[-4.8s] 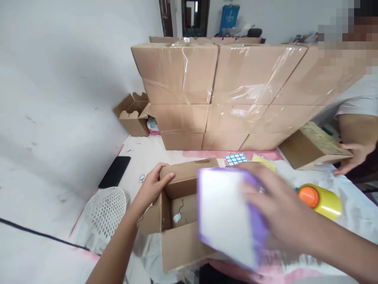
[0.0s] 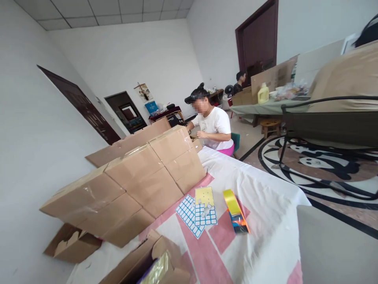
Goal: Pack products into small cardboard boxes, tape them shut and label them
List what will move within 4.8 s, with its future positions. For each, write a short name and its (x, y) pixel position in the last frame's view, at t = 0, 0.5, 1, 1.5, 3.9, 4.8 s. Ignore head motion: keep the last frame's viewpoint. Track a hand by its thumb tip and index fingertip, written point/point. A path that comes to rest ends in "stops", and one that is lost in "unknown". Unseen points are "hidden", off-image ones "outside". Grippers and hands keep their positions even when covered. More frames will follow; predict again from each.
small cardboard box with yellowish tape: (148, 264) (148, 264) (150, 281) (149, 279) outside (160, 261)

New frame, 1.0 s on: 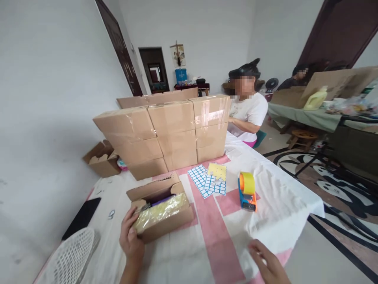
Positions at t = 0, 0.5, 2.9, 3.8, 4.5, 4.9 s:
small cardboard box with yellowish tape: (161, 210) (161, 207) (158, 211) (176, 198) stops
left hand: (133, 227)/(139, 217) (129, 232)/(126, 217) (126, 232)/(124, 214) (166, 212)/(166, 190) (176, 208)/(177, 191) (182, 206)/(176, 191)
right hand: (246, 254)/(242, 257) (233, 266)/(228, 247) unknown

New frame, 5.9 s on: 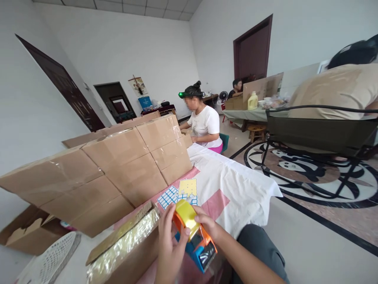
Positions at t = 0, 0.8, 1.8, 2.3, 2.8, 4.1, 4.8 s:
orange and blue tape dispenser with yellow roll: (193, 234) (192, 223) (194, 217) (191, 227) (193, 226) (182, 241) (184, 237)
strip of clear tape: hidden hidden (199, 268) (193, 276) hidden (185, 283) (185, 272)
left hand: (183, 225)/(174, 207) (186, 245)/(190, 239) unknown

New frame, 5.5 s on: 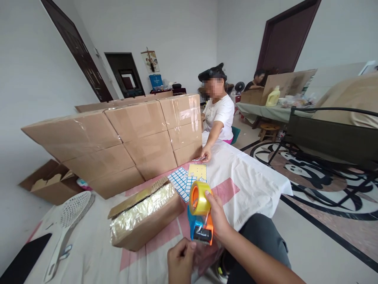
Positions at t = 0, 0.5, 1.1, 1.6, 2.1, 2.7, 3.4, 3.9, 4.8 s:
small cardboard box with yellowish tape: (146, 215) (146, 215) (146, 215) (146, 215) (146, 215) (142, 222) (145, 219) (143, 219) (140, 217)
orange and blue tape dispenser with yellow roll: (201, 211) (217, 185) stops
strip of clear tape: (198, 246) (184, 247) (163, 240) (173, 266) (131, 252) (108, 218) (121, 222) (120, 223) hidden
left hand: (192, 239)/(190, 259) (177, 239)/(178, 254) (154, 232)/(160, 233) (169, 269)/(179, 269) (121, 256)/(126, 252) (123, 239)/(110, 218) (123, 242)/(123, 228) (126, 241)/(124, 226) (115, 246)/(110, 236)
right hand: (205, 190)/(201, 193) (217, 178)/(215, 179) (225, 175)/(227, 176) (171, 259)/(169, 262) (123, 251)/(126, 261) (111, 207)/(110, 213) (118, 203)/(116, 204) (112, 223)/(126, 208) (197, 169)/(197, 168)

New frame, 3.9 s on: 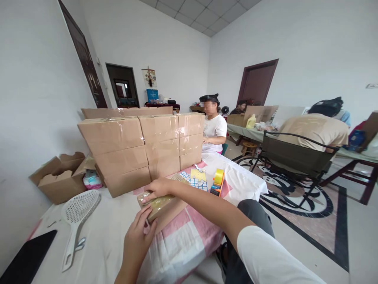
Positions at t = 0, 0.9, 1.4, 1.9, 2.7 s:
small cardboard box with yellowish tape: (162, 207) (159, 206) (155, 206) (156, 204) (167, 192)
left hand: (155, 219)/(153, 208) (143, 226)/(139, 217) (146, 226)/(140, 215) (147, 225)/(144, 216) (199, 182)/(197, 179)
right hand: (142, 206)/(148, 198) (201, 171)/(200, 170) (198, 187)/(195, 186) (198, 179)/(195, 178) (202, 182)/(195, 175)

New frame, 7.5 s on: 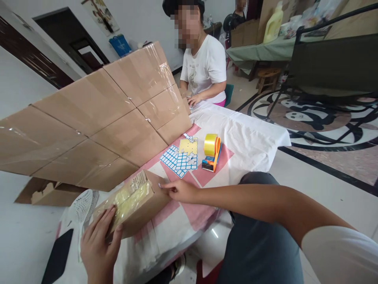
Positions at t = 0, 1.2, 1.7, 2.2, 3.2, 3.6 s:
small cardboard box with yellowish tape: (131, 204) (102, 158) (206, 108) (211, 111) (159, 131) hidden
open cardboard box with scalloped flaps: (47, 193) (47, 193) (47, 193) (47, 193) (39, 190) (29, 192)
right hand: (169, 193)/(158, 187) (170, 170)/(157, 151) (221, 127)/(225, 111) (219, 132)/(220, 119) (60, 196)/(68, 191) (52, 189)/(59, 184)

